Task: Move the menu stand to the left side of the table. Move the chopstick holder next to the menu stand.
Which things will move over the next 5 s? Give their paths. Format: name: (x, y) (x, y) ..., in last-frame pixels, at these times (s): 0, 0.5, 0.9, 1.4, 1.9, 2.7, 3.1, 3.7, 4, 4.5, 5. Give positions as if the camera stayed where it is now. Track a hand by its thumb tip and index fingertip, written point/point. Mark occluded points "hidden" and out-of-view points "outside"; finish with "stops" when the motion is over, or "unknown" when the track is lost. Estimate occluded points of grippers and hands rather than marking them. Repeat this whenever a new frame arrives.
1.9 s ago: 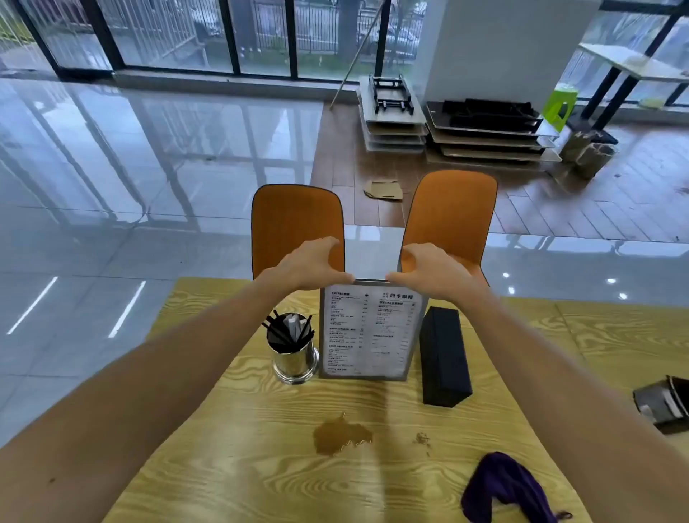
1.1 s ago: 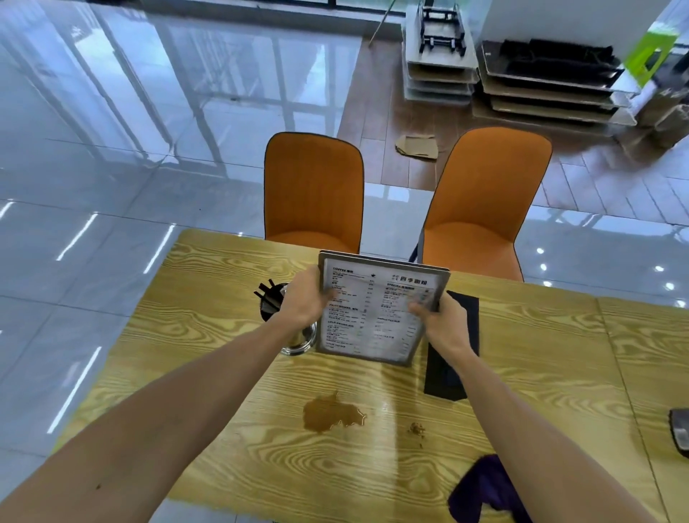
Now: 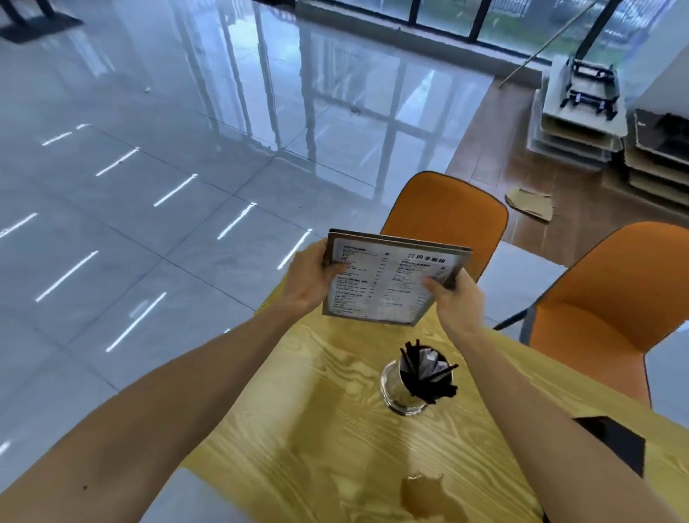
gray framed menu stand: (386, 279) (339, 274) (314, 258) (307, 257) stops
metal chopstick holder: (417, 380) (417, 380) (417, 380) (417, 380) (417, 380) (396, 379) (305, 363) (238, 347) stops
left hand: (344, 266)/(344, 254) (299, 265)/(297, 253) (273, 251)/(269, 242) (270, 254)/(254, 248) (370, 339)/(350, 304) (406, 406)/(380, 357) (302, 387)/(285, 348) (221, 369)/(200, 336) (238, 395)/(227, 379) (402, 435)/(375, 392) outside
right hand: (428, 279)/(435, 275) (372, 264)/(377, 257) (342, 242)/(346, 233) (337, 244)/(353, 227) (446, 302)/(455, 280) (400, 411)/(413, 363) (299, 394)/(311, 349) (226, 370)/(236, 332) (260, 372)/(276, 331) (424, 434)/(436, 396) outside

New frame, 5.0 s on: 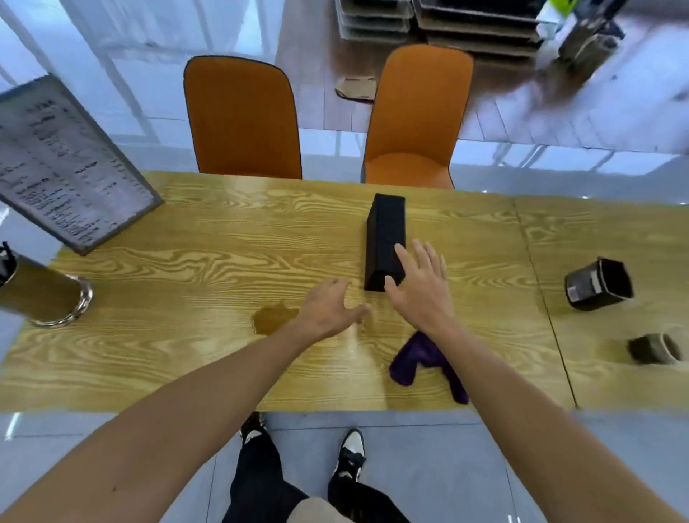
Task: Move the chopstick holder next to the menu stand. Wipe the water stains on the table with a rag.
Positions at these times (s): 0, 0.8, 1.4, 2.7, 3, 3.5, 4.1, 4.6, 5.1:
purple rag: (423, 356) (428, 364) (391, 373) (291, 347) (291, 330) (285, 261) (284, 218) (280, 263) (290, 358)
left hand: (371, 305)/(347, 280) (418, 371)/(409, 363) (388, 358)/(374, 360) (264, 364)/(241, 346) (264, 333)/(247, 306) (265, 265)/(261, 243) (265, 219)/(265, 201) (261, 270)/(261, 247) (273, 384)/(274, 345)
right hand: (388, 279)/(400, 247) (433, 368)/(445, 359) (398, 355)/(397, 349) (297, 367)/(316, 345) (290, 337)/(309, 313) (280, 268)/(286, 247) (277, 221)/(282, 206) (279, 272)/(282, 256) (293, 372)/(292, 347)

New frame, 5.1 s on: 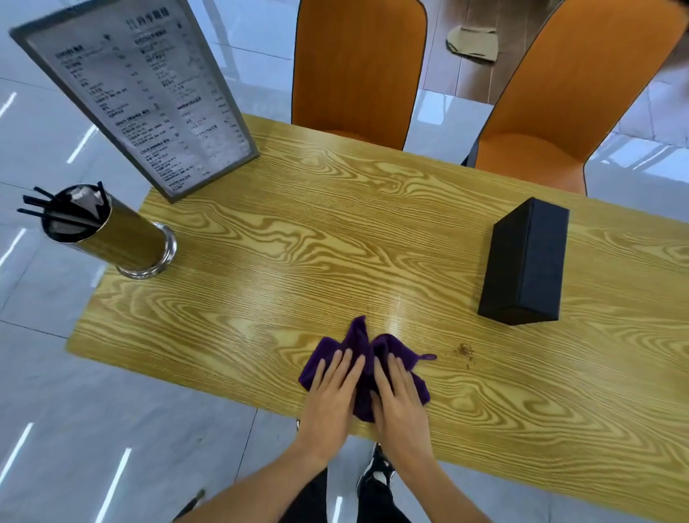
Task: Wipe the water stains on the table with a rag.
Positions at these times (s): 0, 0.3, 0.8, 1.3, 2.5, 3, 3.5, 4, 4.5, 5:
purple rag: (366, 364) (367, 348) (386, 234) (415, 233) (251, 366) (311, 289) (377, 306) (388, 339) (424, 277) (443, 296)
left hand: (350, 398)/(360, 355) (350, 387)/(356, 345) (370, 250)/(380, 220) (404, 240)/(416, 221) (240, 393)/(240, 369) (303, 302)/(305, 276) (369, 328)/(376, 304) (373, 332)/(375, 327) (409, 290)/(420, 259) (420, 306)/(436, 285)
right hand: (377, 393)/(379, 361) (376, 377)/(378, 355) (392, 258)/(398, 236) (421, 254)/(429, 236) (273, 399)/(259, 362) (331, 312)/(322, 280) (394, 341)/(391, 321) (418, 337)/(402, 325) (441, 292)/(432, 264) (466, 313)/(450, 289)

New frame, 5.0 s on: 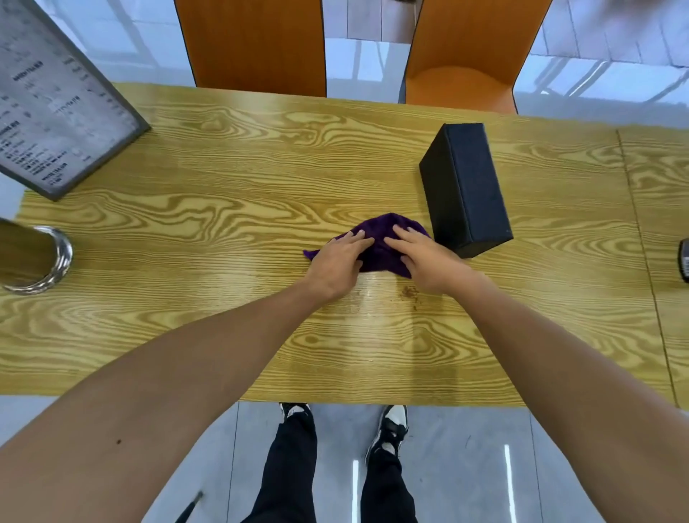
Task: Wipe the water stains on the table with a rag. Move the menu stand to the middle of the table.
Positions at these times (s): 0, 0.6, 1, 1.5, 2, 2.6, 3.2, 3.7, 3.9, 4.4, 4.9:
purple rag: (379, 243) (412, 292) (421, 333) (412, 292) (420, 340) (376, 388) (258, 340) (205, 332) (204, 339) (201, 357) (201, 357)
left hand: (356, 258)/(369, 233) (393, 301)/(405, 285) (404, 347)/(419, 333) (382, 298)/(389, 278) (397, 352)/(408, 333) (363, 412)/(382, 395) (223, 351)/(223, 337) (176, 335)/(165, 323) (173, 349)/(167, 332) (124, 273)/(93, 254) outside
right hand: (404, 255)/(385, 234) (439, 302)/(420, 288) (445, 347)/(423, 333) (450, 278)/(432, 271) (443, 357)/(441, 331) (395, 402)/(382, 389) (248, 343)/(245, 319) (197, 348)/(173, 330) (195, 361)/(172, 342) (176, 281)/(181, 245) (13, 84)/outside

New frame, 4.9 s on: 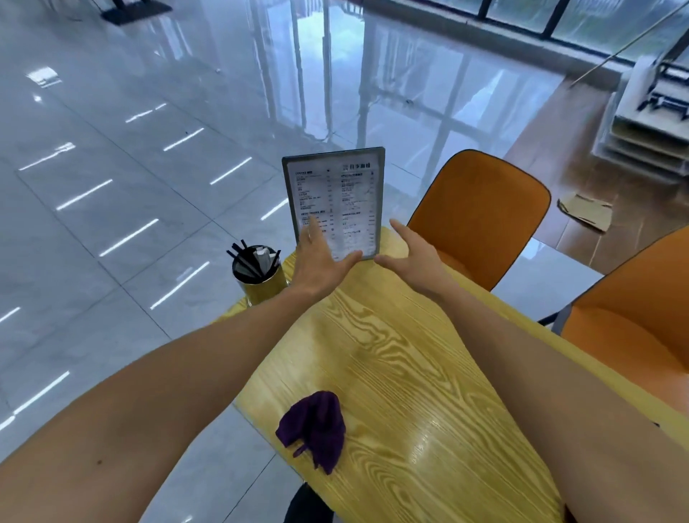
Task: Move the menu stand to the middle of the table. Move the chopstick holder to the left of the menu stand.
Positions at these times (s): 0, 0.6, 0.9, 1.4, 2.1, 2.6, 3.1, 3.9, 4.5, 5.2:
gray framed menu stand: (337, 207) (337, 207) (339, 212) (349, 218) (477, 287) (534, 361) (552, 387) stops
left hand: (361, 250)/(312, 215) (331, 208)/(276, 211) (324, 206)/(293, 206) (333, 210)/(311, 210) (463, 280)/(441, 265) (521, 349)/(500, 325) (538, 374)/(516, 350) (537, 377)/(513, 348) (468, 340)/(451, 307) (260, 255)/(220, 217)
right hand: (375, 256)/(393, 217) (363, 211)/(394, 195) (356, 211)/(373, 202) (365, 214)/(380, 210) (505, 298)/(520, 298) (567, 382)/(587, 388) (582, 413)/(602, 421) (580, 413)/(599, 420) (489, 384)/(508, 395) (267, 281)/(302, 242)

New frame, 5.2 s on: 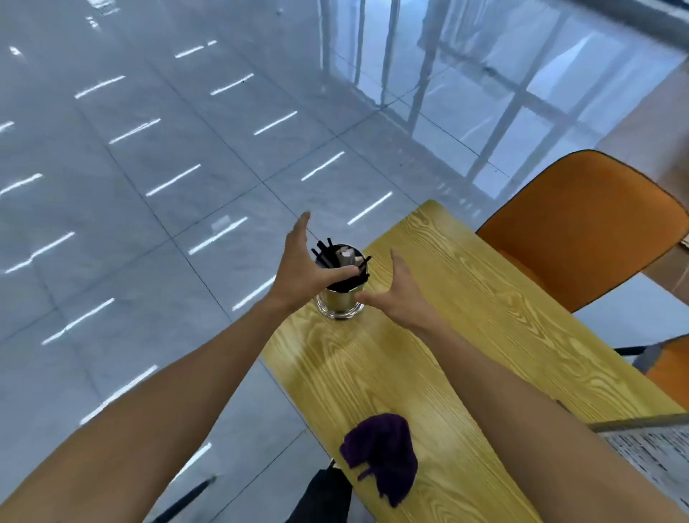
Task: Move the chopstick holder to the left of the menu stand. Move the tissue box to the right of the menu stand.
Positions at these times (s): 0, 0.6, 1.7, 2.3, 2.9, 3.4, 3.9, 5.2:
metal chopstick holder: (340, 283) (383, 284) (542, 390) (548, 393) stops
left hand: (357, 270)/(310, 214) (382, 301)/(369, 263) (546, 415)/(558, 367) (514, 430)/(512, 398) outside outside outside outside
right hand: (353, 294)/(392, 249) (385, 301)/(404, 268) (548, 404)/(582, 403) (576, 447)/(592, 456) outside outside outside outside

